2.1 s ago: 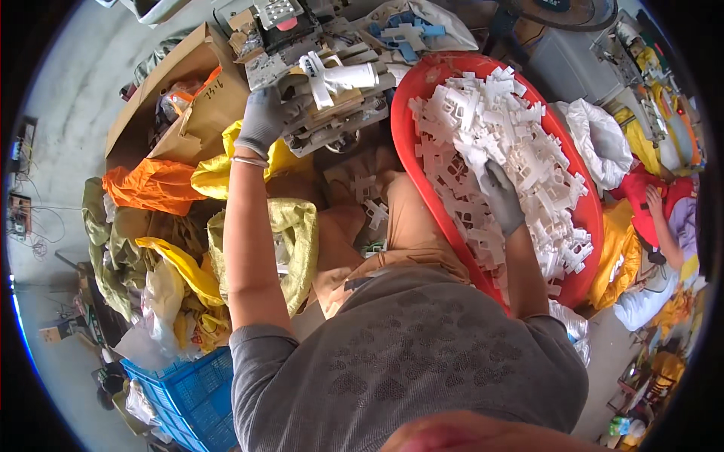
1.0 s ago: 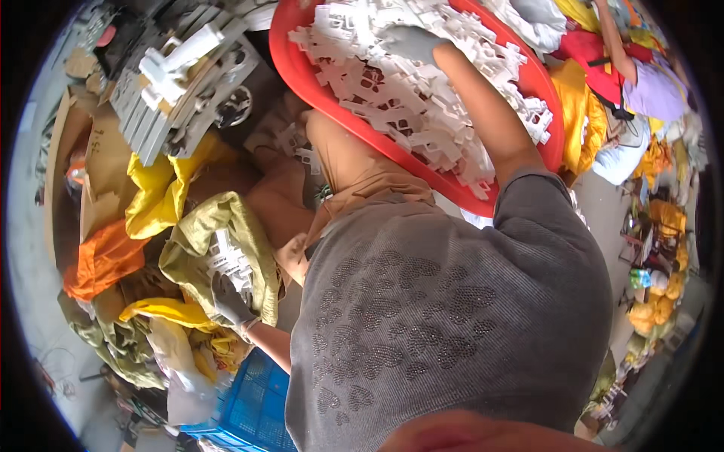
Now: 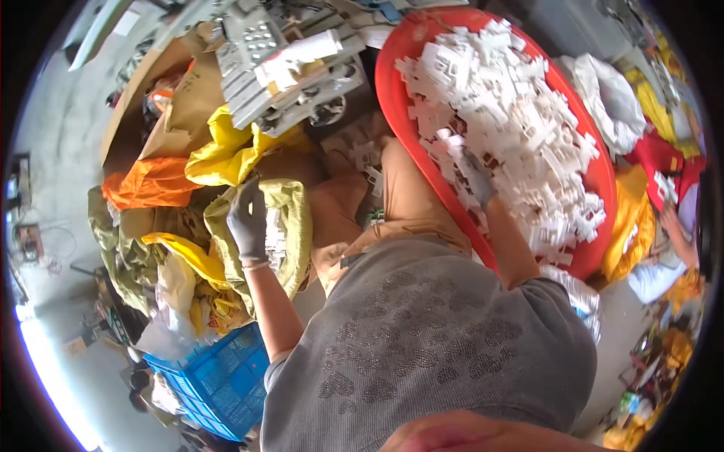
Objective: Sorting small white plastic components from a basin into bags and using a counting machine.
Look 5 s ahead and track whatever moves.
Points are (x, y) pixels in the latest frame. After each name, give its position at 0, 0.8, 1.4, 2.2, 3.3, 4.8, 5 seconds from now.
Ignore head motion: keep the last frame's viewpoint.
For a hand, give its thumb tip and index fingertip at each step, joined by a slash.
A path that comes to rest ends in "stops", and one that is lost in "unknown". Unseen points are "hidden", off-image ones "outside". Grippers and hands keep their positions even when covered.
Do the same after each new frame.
white plastic toy gun shell: (294, 60) (292, 46) (224, 224) hidden hidden hidden hidden
white plastic toy gun shell: (454, 147) (454, 99) (285, 59) (288, 57) (288, 57) hidden hidden
left hand: (257, 195)/(254, 184) (265, 80)/(261, 65) (230, 249)/(221, 242) (273, 234)/(270, 225) (254, 202)/(251, 191) (255, 236)/(253, 230) (263, 210)/(262, 201)
right hand: (462, 157)/(459, 149) (475, 124)/(462, 111) (330, 53)/(301, 44) (458, 176)/(447, 156) (465, 153)/(457, 141) (318, 47)/(315, 38) (333, 39)/(324, 16)

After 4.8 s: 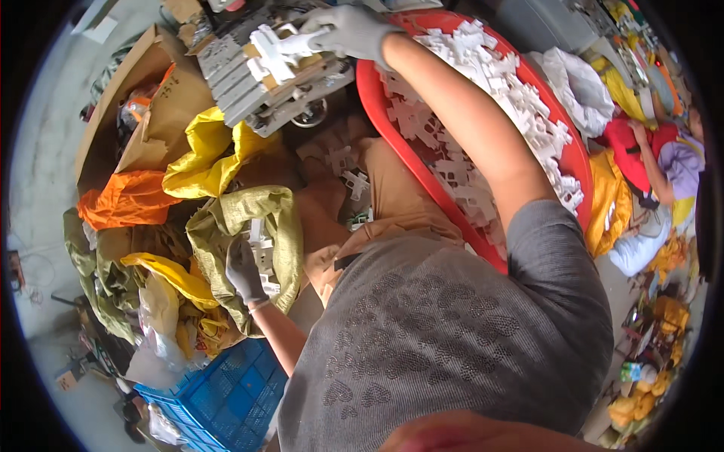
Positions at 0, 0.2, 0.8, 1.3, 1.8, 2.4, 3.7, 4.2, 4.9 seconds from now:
white plastic toy gun shell: hidden hidden hidden hidden hidden hidden hidden (497, 160) (371, 145)
left hand: (243, 243)/(240, 236) (251, 214)/(249, 205) (265, 219)/(263, 211) (275, 225)/(273, 217) (281, 229)/(279, 222) (286, 219)/(283, 213) (291, 212)/(289, 206) (287, 219)/(286, 211) (357, 169)/(362, 161)
right hand: (312, 43)/(308, 35) (330, 35)/(321, 12) (445, 163)/(442, 154) (442, 182)/(451, 178) (444, 196)/(452, 189) (470, 165)/(468, 163) (545, 197)/(546, 190) (496, 175)/(507, 160) (422, 137)/(403, 121)

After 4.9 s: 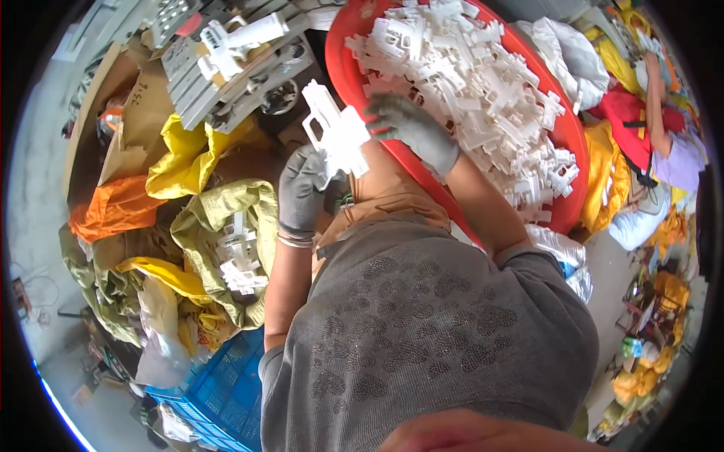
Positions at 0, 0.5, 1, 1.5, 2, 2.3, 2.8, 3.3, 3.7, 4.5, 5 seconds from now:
white plastic toy gun shell: (233, 44) (233, 44) (236, 39) (181, 204) hidden hidden hidden hidden hidden hidden hidden
white plastic toy gun shell: (336, 133) (374, 86) (385, 51) (234, 49) stops
white plastic toy gun shell: hidden hidden hidden hidden hidden hidden hidden hidden (488, 68) outside outside
left hand: (324, 159)/(329, 151) (321, 140)/(323, 135) (215, 71)/(206, 54) (187, 232)/(179, 226) (217, 258)/(212, 254) (235, 229)/(232, 222) (243, 229)/(240, 223) (245, 223)/(243, 218) (258, 216)/(256, 210) stops
right hand: (392, 119)/(371, 103) (392, 124)/(372, 96) (407, 84)/(396, 60) (271, 42)/(242, 33) (442, 86)/(442, 80) (460, 134)/(462, 124) (547, 109)/(559, 106) (565, 109)/(574, 108) (499, 75)/(499, 59) (439, 118)/(437, 114) (462, 113)/(466, 105)

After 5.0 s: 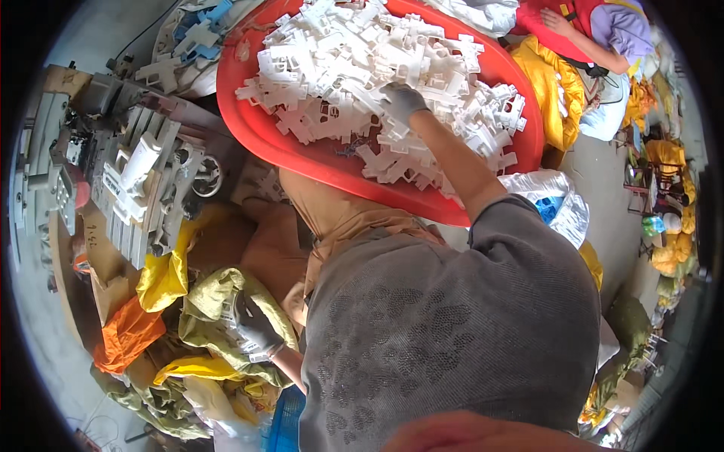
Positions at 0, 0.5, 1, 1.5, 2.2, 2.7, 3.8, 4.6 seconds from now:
white plastic toy gun shell: (129, 181) (129, 181) (137, 175) (144, 249) (246, 328) hidden hidden hidden
white plastic toy gun shell: hidden hidden (334, 87) (129, 166) (132, 182) stops
white plastic toy gun shell: hidden hidden hidden hidden hidden hidden (373, 135) (344, 109)
left hand: (244, 298)/(241, 292) (226, 299)/(219, 292) (136, 211)/(118, 197) (158, 285)/(139, 281) (287, 324)/(268, 321) (289, 323)/(285, 320) (222, 299)/(214, 290) (143, 248)/(127, 241)
right hand: (382, 101)/(383, 91) (382, 123)/(368, 105) (359, 95)/(351, 75) (162, 140)/(134, 139) (320, 88)/(310, 73) (376, 136)/(371, 122) (390, 143)/(384, 128) (372, 116)/(363, 98)

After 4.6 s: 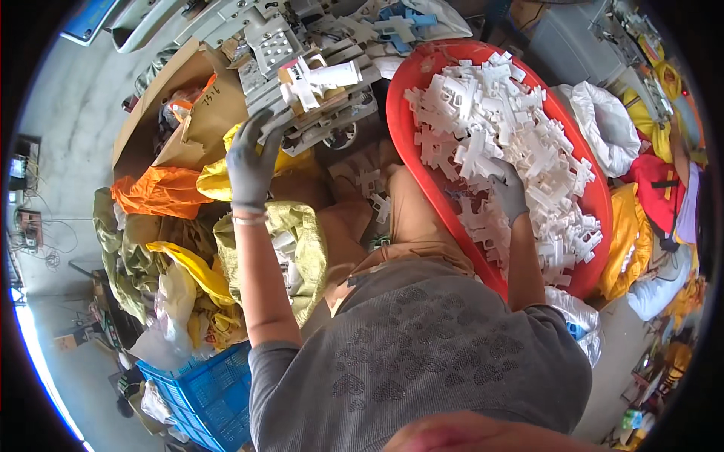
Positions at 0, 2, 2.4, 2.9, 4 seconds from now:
white plastic toy gun shell: (477, 158) (323, 77) (323, 77) (323, 77) (246, 82)
left hand: (279, 130)/(269, 114) (273, 247)/(270, 242) (280, 251)/(278, 245) (284, 237)/(283, 230) (239, 118)/(231, 109)
right hand: (491, 177)/(493, 160) (496, 184)/(502, 189) (478, 173)/(488, 163) (466, 174)/(469, 163) (429, 77)/(420, 61)

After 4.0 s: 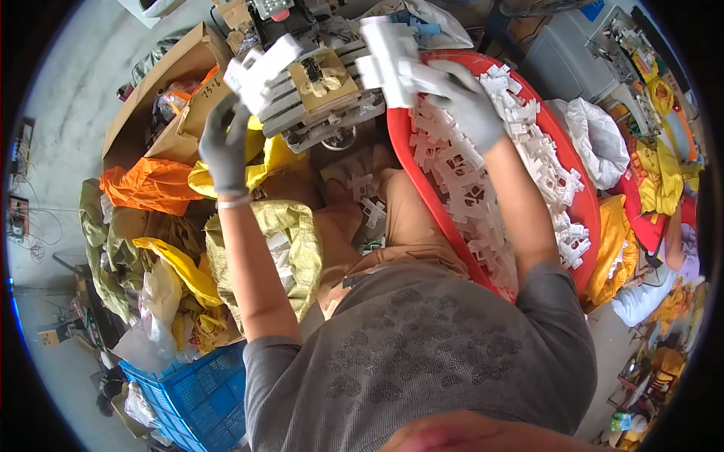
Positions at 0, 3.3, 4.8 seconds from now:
left hand: (246, 110)/(237, 100) (243, 273)/(237, 269) (287, 112)/(278, 93)
right hand: (442, 85)/(433, 69) (468, 134)/(466, 126) (473, 183)/(468, 173)

